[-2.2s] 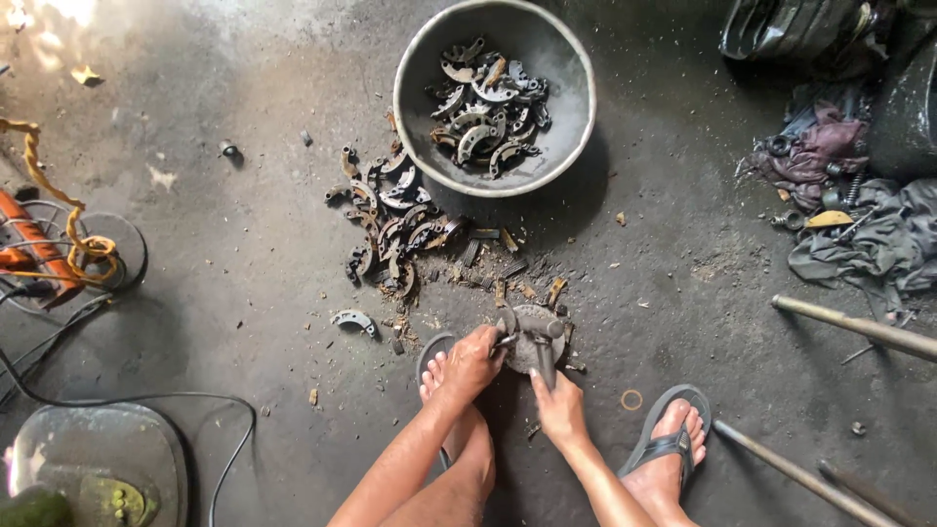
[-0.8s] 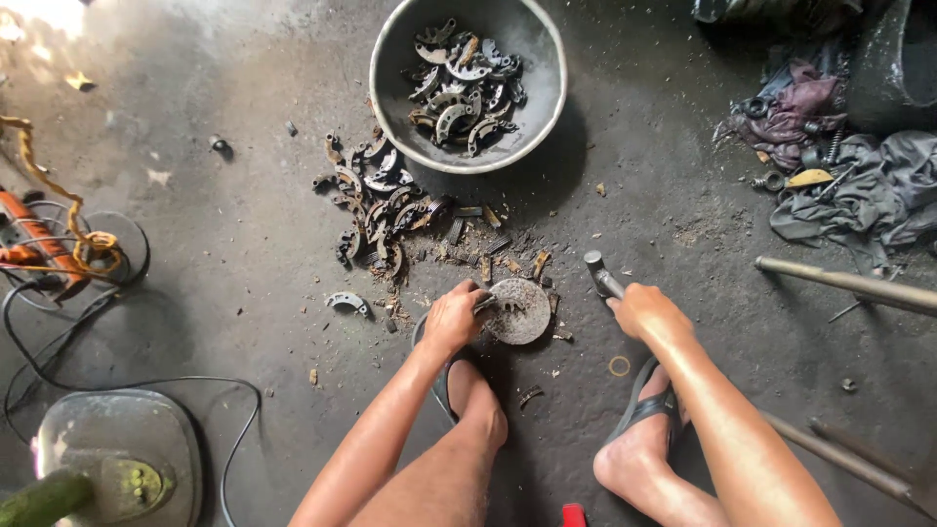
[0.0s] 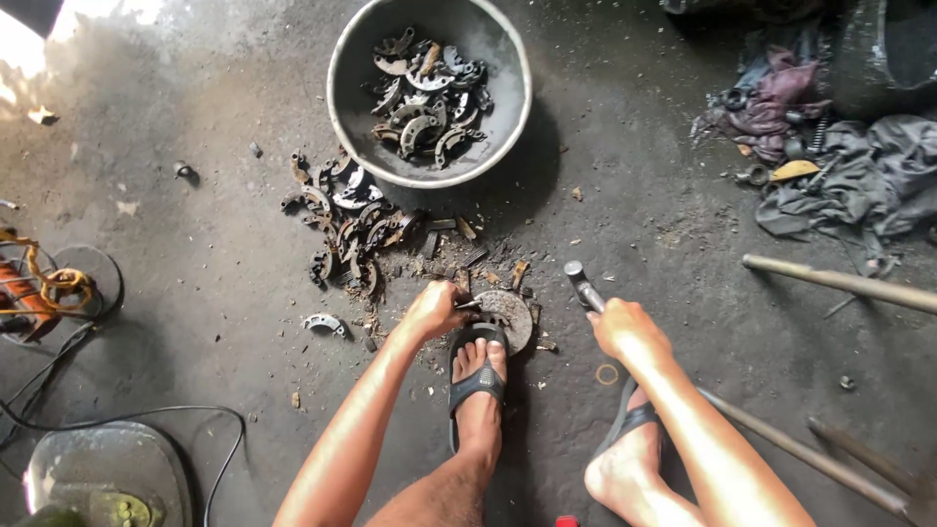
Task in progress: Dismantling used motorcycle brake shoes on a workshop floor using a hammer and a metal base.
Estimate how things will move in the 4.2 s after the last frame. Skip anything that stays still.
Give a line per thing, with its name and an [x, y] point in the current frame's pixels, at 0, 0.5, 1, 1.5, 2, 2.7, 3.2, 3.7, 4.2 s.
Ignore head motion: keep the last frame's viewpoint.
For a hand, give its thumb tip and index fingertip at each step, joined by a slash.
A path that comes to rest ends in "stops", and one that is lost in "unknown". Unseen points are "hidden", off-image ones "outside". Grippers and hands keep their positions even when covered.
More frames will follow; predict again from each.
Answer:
ball-peen hammer: [587, 291] [595, 306] [574, 310] [506, 321] [484, 316] [519, 298] [559, 292] [576, 283] [574, 276]
small steel chisel: [466, 303] [449, 284] [463, 307] [463, 315] [466, 309] [470, 301] [447, 270] [422, 256] [392, 239]
dark curved brake shoe: [490, 315] [478, 312] [478, 312] [478, 312] [478, 312] [478, 312] [478, 312] [478, 324] [401, 198]
left hand: [469, 314]/[460, 302] [460, 288]/[467, 274] [468, 313]/[470, 297] [468, 324]/[467, 305] [468, 327]/[465, 318] [469, 310]/[475, 291] [468, 270]/[471, 259] [463, 332]/[467, 314] [422, 233]/[401, 218]
right hand: [590, 315]/[609, 319] [592, 327]/[614, 338] [565, 332]/[587, 346] [504, 343]/[522, 333] [493, 340]/[514, 331] [516, 323]/[530, 318] [554, 319]/[568, 322] [578, 303]/[600, 309] [576, 297]/[598, 294]

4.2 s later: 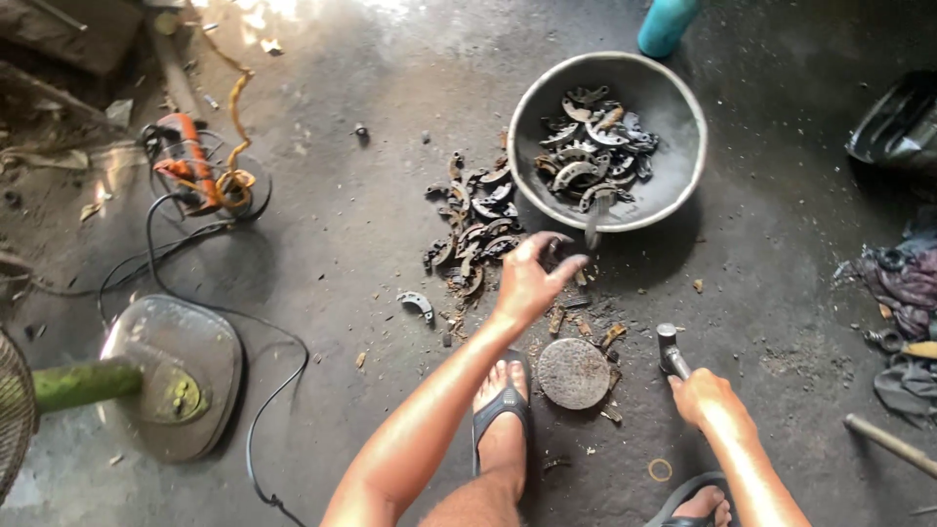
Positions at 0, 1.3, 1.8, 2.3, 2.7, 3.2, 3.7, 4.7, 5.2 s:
ball-peen hammer: [675, 357] [673, 353] [663, 353] [659, 353] [658, 353] [655, 352] [656, 357] [666, 360] [664, 359]
small steel chisel: [550, 253] [416, 282] [463, 308] [501, 352] [509, 359] [510, 355] [488, 360] [433, 264] [445, 316]
grooved dark brake shoe: hidden [447, 262] [484, 303] [539, 361] [540, 375] [552, 372] [507, 333] hidden hidden
rusty brown brake shoe: hidden hidden hidden hidden hidden hidden hidden [441, 253] [472, 299]
left hand: [584, 259]/[564, 239] [438, 278]/[436, 269] [484, 312]/[488, 304] [533, 377]/[536, 357] [537, 391]/[541, 366] [537, 378]/[543, 360] [499, 337]/[506, 332] [443, 263]/[428, 257] [464, 321]/[459, 300]
right hand: [672, 378]/[693, 385] [670, 376]/[695, 382] [660, 376]/[682, 381] [657, 375]/[679, 383] [654, 376]/[677, 388] [652, 374]/[674, 386] [655, 380]/[677, 386] stops

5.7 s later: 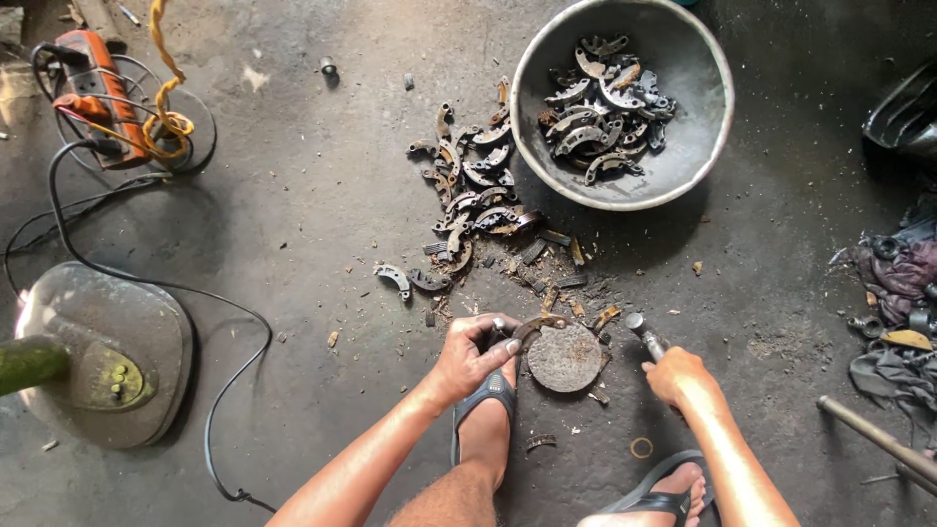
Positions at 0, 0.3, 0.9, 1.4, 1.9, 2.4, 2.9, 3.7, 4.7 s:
ball-peen hammer: [650, 341] [650, 341] [651, 341] [650, 335] [650, 338] [649, 336] [655, 338] [648, 334] [593, 276]
small steel chisel: [496, 331] [500, 324] [439, 264] [420, 253] [404, 244] [400, 241] [396, 239] [510, 193] [426, 170]
rusty brown brake shoe: [537, 324] [538, 322] [450, 259] hidden hidden hidden hidden hidden hidden
worn gray brake shoe: hidden hidden hidden hidden hidden hidden [422, 236] [601, 116] [579, 99]
left hand: [516, 346]/[518, 331] [517, 340]/[521, 329] [456, 256]/[443, 251] [424, 176]/[455, 140] [395, 253]/[410, 226] [414, 206]/[419, 167] [419, 244]/[408, 230] [543, 199]/[532, 180] [445, 177]/[434, 155]
right hand: [643, 365]/[667, 377] [643, 365]/[667, 375] [644, 366]/[669, 367] [643, 361]/[669, 360] [643, 363]/[667, 361] [641, 361]/[666, 363] [643, 358]/[670, 377] [635, 356]/[663, 370] [595, 299]/[613, 299]

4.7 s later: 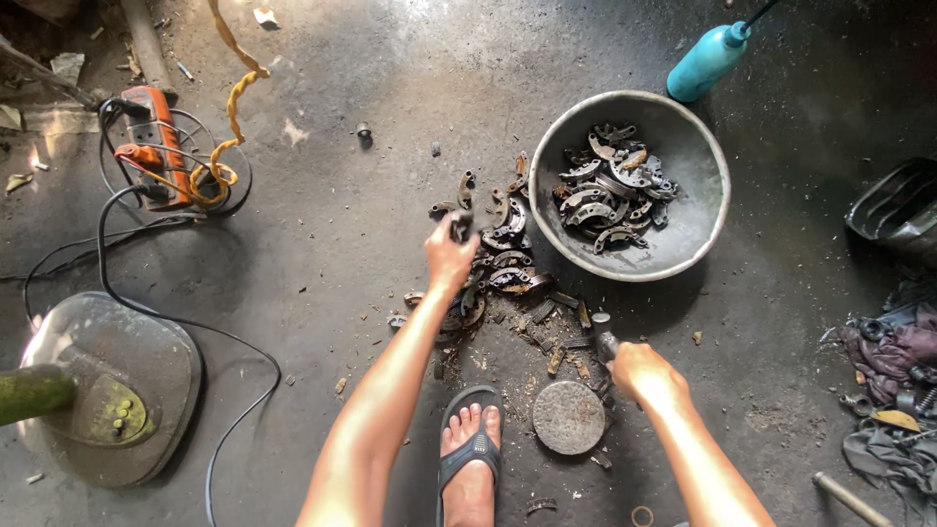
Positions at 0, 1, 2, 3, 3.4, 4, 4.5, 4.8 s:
small steel chisel: [457, 227] [484, 355] [516, 385] [519, 378] [520, 436] [514, 439] hidden hidden
grooved gray brake shoe: [464, 224] [526, 371] [541, 402] [554, 400] [533, 380] [523, 372] [455, 308] hidden
left hand: [474, 234]/[466, 214] [527, 388]/[514, 360] [556, 419]/[554, 383] [550, 386]/[560, 384] [526, 366]/[565, 367] [515, 362]/[554, 365] [463, 338]/[460, 327] [474, 267]/[462, 266]

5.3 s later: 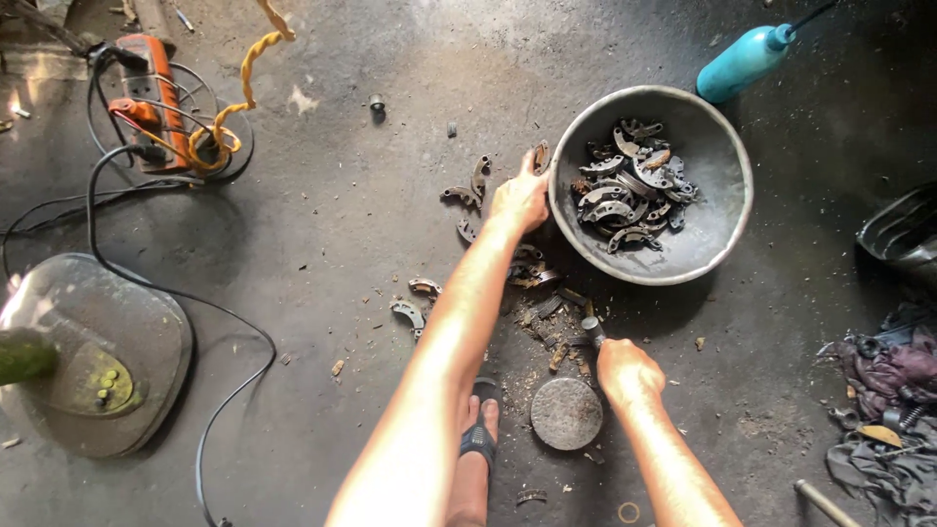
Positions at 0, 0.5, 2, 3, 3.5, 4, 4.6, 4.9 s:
ball-peen hammer: [596, 337] [594, 336] [594, 341] [595, 344] [594, 347] [615, 366] [641, 452] [600, 435]
small steel chisel: hidden hidden [486, 410] [524, 367] [516, 395] hidden hidden hidden
black curved brake shoe: hidden [521, 203] [537, 339] [548, 397] [562, 428] [572, 405] stops
left hand: [537, 201]/[565, 160] [515, 234]/[518, 193] [523, 356]/[537, 347] [547, 402]/[556, 391] [545, 417]/[560, 414] [549, 405]/[578, 400] [550, 426]/[565, 414] [549, 428]/[562, 418]
right hand: [613, 355]/[609, 359] [614, 358]/[610, 362] [610, 369]/[607, 370] [605, 369]/[605, 370] [610, 371]/[604, 372] [605, 376]/[618, 378] [623, 449]/[620, 455] [588, 449]/[591, 460]

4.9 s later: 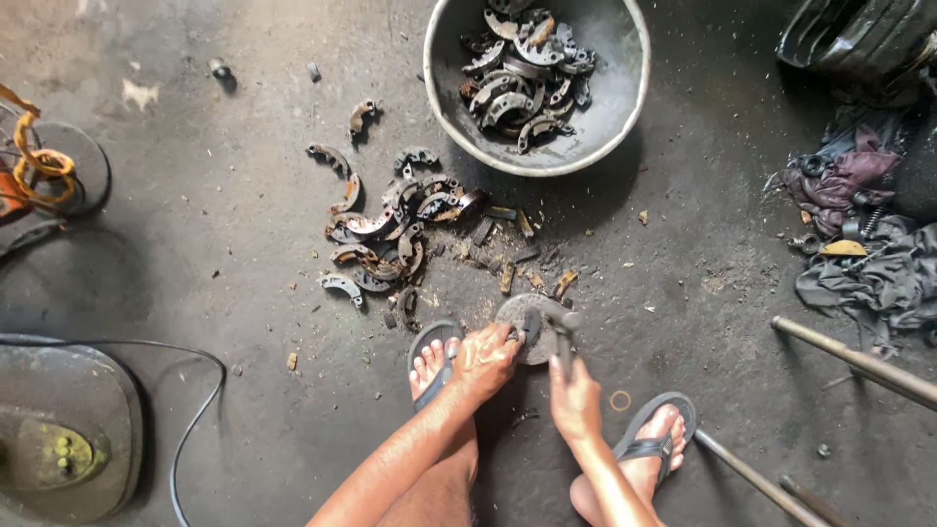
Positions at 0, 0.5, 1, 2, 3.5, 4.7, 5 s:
ball-peen hammer: [564, 341] [580, 325] [580, 355] [552, 351] [563, 360] [578, 263] [575, 262]
dark perforated brake shoe: [416, 157] [416, 157] [416, 157] [416, 157] [416, 157] [416, 157] [396, 163]
left hand: [510, 352]/[519, 339] [508, 352]/[520, 337] [515, 345]/[520, 329] [516, 348]/[515, 334] [508, 331]/[505, 322] [391, 161]/[378, 148] [403, 172]/[387, 152]
right hand: [555, 359]/[563, 366] [569, 346]/[570, 361] [564, 369]/[563, 377] [542, 368]/[544, 375] [547, 375]/[548, 395] [579, 287]/[597, 294] [578, 287]/[596, 292]

